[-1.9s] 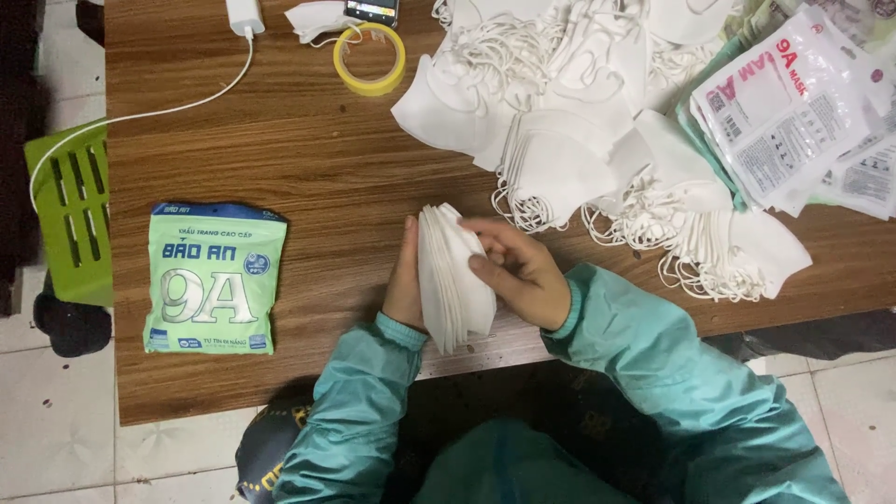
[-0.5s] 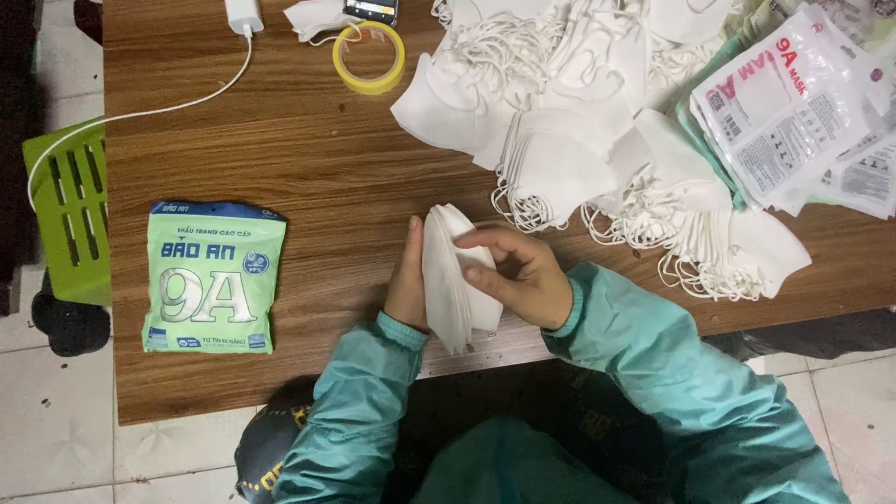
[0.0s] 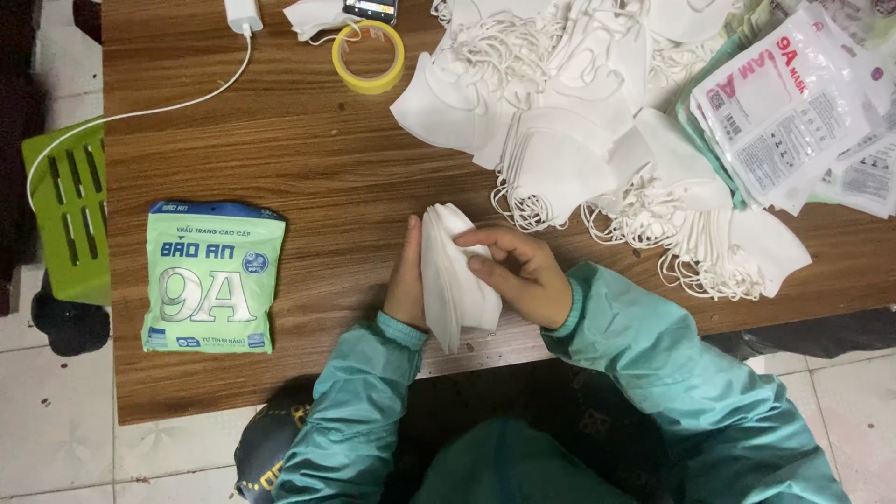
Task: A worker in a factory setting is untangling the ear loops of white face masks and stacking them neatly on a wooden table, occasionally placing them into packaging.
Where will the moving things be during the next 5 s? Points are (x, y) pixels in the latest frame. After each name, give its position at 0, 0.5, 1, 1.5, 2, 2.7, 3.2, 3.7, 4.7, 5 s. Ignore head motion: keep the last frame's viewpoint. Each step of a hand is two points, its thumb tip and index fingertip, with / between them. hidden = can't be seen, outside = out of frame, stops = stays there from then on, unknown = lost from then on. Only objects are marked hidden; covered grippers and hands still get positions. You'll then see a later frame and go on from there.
stack of white face masks: (458, 277) (459, 276) (461, 276) (462, 277) (460, 276) (461, 246) (459, 217) (432, 202) (248, 214) (237, 216)
white 9A mask packaging bag: (787, 104) (787, 104) (787, 104) (787, 104) (787, 104) (787, 104) (787, 104) (787, 104) (765, 107) (610, 167)
left hand: (418, 216)/(454, 217) (420, 215)/(457, 217) (421, 223)/(454, 222) (415, 217)/(441, 216) (419, 220)/(447, 217) (386, 205)/(398, 209) (446, 247)/(441, 231) (423, 248)/(420, 227) (279, 256)/(246, 222) (270, 250)/(257, 238)
right hand: (473, 263)/(461, 243) (472, 259)/(465, 225) (466, 271)/(461, 243) (469, 265)/(459, 239) (463, 275)/(459, 241) (489, 230)/(489, 185) (482, 239)/(488, 190) (552, 181)/(549, 150) (715, 117)/(731, 128) (597, 132)/(593, 130)

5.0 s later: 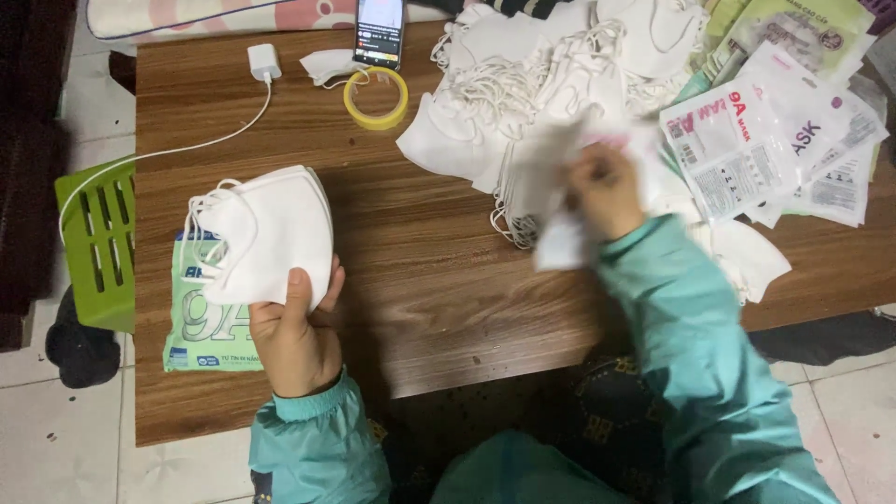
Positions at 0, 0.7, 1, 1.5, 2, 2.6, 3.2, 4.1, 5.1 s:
stack of white face masks: (266, 235) (430, 266) (483, 247) (512, 230) (473, 273) (470, 283) (431, 293) (339, 319) (173, 287)
white 9A mask packaging bag: (595, 189) (413, 295) (410, 285) (409, 281) (399, 291) (391, 295) (440, 304) (360, 279) (201, 275)
left hand: (295, 264)/(282, 255) (428, 294)/(428, 279) (461, 297)/(440, 272) (467, 304)/(451, 278) (445, 286)/(440, 273) (440, 292)/(432, 255) (462, 294)/(441, 258) (320, 314)/(320, 304) (313, 361)/(302, 343)
right hand: (582, 159)/(579, 158) (460, 245)/(443, 249) (500, 250)/(502, 235) (508, 233)/(511, 206) (474, 277)/(467, 262) (457, 289)/(452, 279) (433, 325)/(421, 308) (410, 300)/(403, 283) (275, 273)/(293, 251)

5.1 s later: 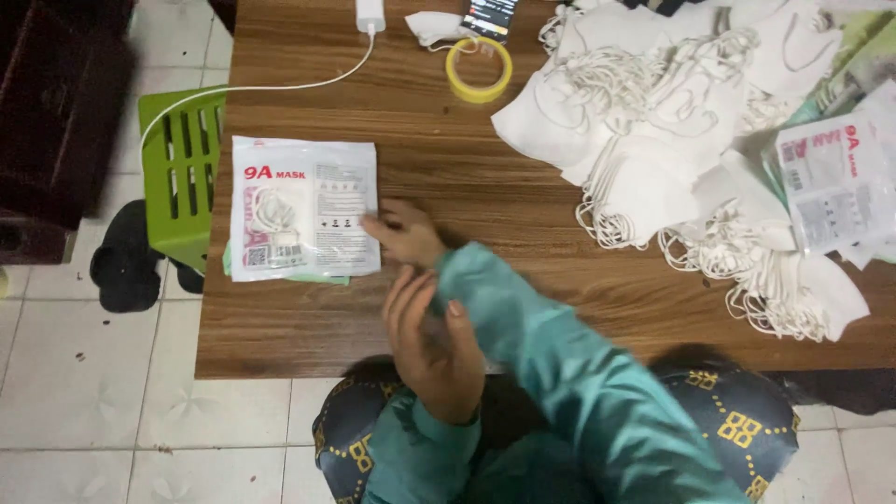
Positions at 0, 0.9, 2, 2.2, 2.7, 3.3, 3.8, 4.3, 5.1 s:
stack of white face masks: (283, 213) (312, 195) stops
white 9A mask packaging bag: (305, 207) (333, 196) stops
white face mask: hidden (630, 184) (619, 201) (598, 211) (576, 232) (563, 250) (557, 245) (538, 247) hidden
white face mask: hidden hidden hidden hidden hidden (630, 185) (622, 200) (588, 257) (565, 249)
left hand: (449, 304)/(437, 285) (539, 212)/(543, 210) (545, 227)/(547, 225) (543, 224)/(545, 221) (560, 221)/(535, 198) (545, 225)/(558, 218) (539, 218)/(547, 216) stops
right hand: (364, 220)/(375, 203) (630, 204)/(656, 155) (651, 194)/(656, 170) (632, 202)/(639, 166) (602, 219)/(596, 205) (641, 190)/(653, 161) (644, 189)/(650, 176) (588, 230)/(587, 222) (632, 184)/(643, 160)

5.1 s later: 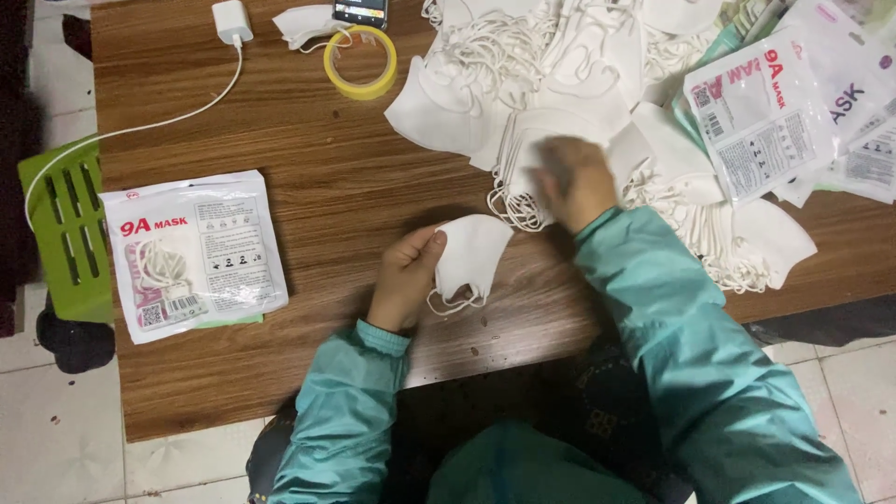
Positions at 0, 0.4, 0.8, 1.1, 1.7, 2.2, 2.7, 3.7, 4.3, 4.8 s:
white face mask: (472, 255) (468, 252) (452, 242) (445, 253) hidden hidden hidden hidden hidden hidden
white face mask: hidden (536, 171) (531, 192) (496, 258) (474, 253) (463, 247) (456, 243) hidden hidden hidden
white face mask: hidden hidden hidden hidden (541, 165) (541, 165) (523, 185) (479, 259) (474, 253) (471, 255)
left hand: (440, 232)/(449, 223) (434, 230)/(443, 225) (423, 224)/(433, 219) (434, 226)/(447, 219) (440, 231)/(448, 221) (434, 228)/(442, 220) (424, 225)/(433, 214) (458, 239)/(461, 225) (444, 235)/(449, 225) (444, 237)/(448, 225)
right hand: (533, 171)/(539, 143) (557, 175)/(564, 143) (552, 160)/(552, 154) (484, 221)/(487, 206) (481, 210)/(485, 197) (550, 176)/(561, 141) (552, 154)/(549, 150) (470, 234)/(479, 225) (549, 177)/(557, 156) (549, 178)/(555, 158)

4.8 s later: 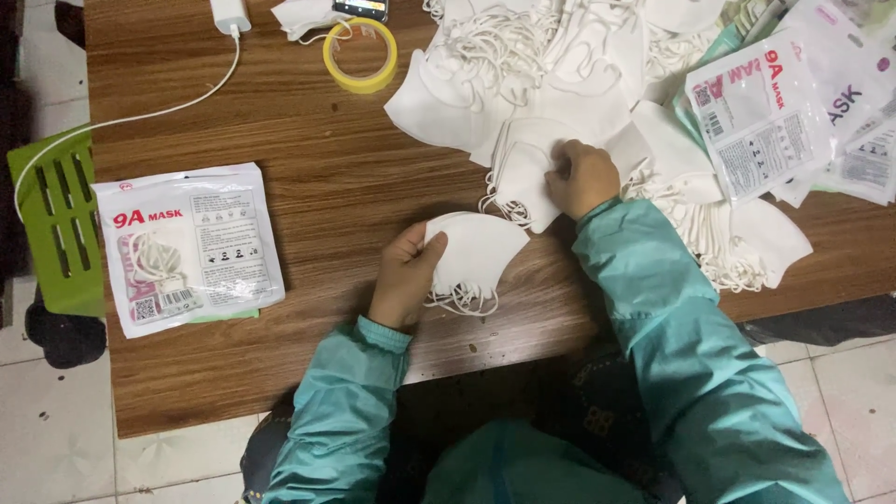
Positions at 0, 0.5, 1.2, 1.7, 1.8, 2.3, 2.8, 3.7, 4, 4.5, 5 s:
white face mask: (473, 252) (456, 242) hidden hidden hidden hidden hidden hidden hidden hidden hidden
white face mask: (531, 179) (513, 183) (473, 255) (474, 254) (476, 254) (477, 256) (442, 250) hidden hidden hidden hidden
white face mask: hidden hidden (542, 158) (542, 158) (542, 158) (532, 172) (501, 247) (482, 261) (475, 257) (476, 257) (462, 248)
left hand: (446, 234)/(449, 222) (421, 223)/(428, 214) (434, 224)/(449, 217) (441, 230)/(449, 222) (441, 230)/(449, 222) (445, 233)/(449, 226) (436, 228)/(442, 218) (457, 237)/(464, 228) (442, 232)/(448, 225) (443, 245)/(465, 235) (431, 241)/(448, 225)
right hand: (550, 177)/(556, 157) (549, 154)/(547, 149) (475, 230)/(485, 221) (503, 193)/(512, 176) (532, 177)/(539, 147) (539, 186)/(551, 167) (501, 221)/(499, 217) (476, 239)/(476, 235) (524, 181)/(528, 152) (545, 181)/(567, 126) (561, 144)/(564, 140)

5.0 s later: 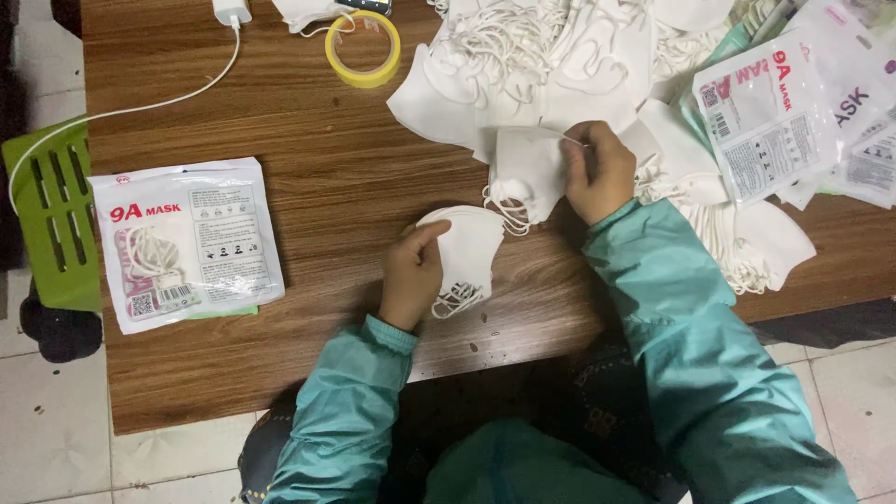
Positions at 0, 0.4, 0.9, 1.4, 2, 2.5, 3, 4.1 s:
white face mask: (532, 168) (487, 242) (481, 254) (474, 252) hidden hidden hidden hidden
white face mask: hidden (532, 165) (532, 165) (526, 175) (489, 246) (482, 251) (482, 256) (476, 258)
white face mask: hidden hidden hidden hidden (519, 170) (519, 170) (519, 170) (511, 193)
left hand: (433, 238)/(450, 223) (447, 224)/(452, 221) (452, 229)/(457, 230) (442, 224)/(449, 226) (444, 218)/(454, 220) (448, 224)/(456, 225) stops
right hand: (565, 142)/(568, 138) (505, 203)/(502, 194) (540, 182)/(553, 138) (556, 152)/(561, 146) (501, 211)/(503, 199) (507, 186)/(513, 180) (528, 196)/(553, 140) (544, 179)/(548, 172)

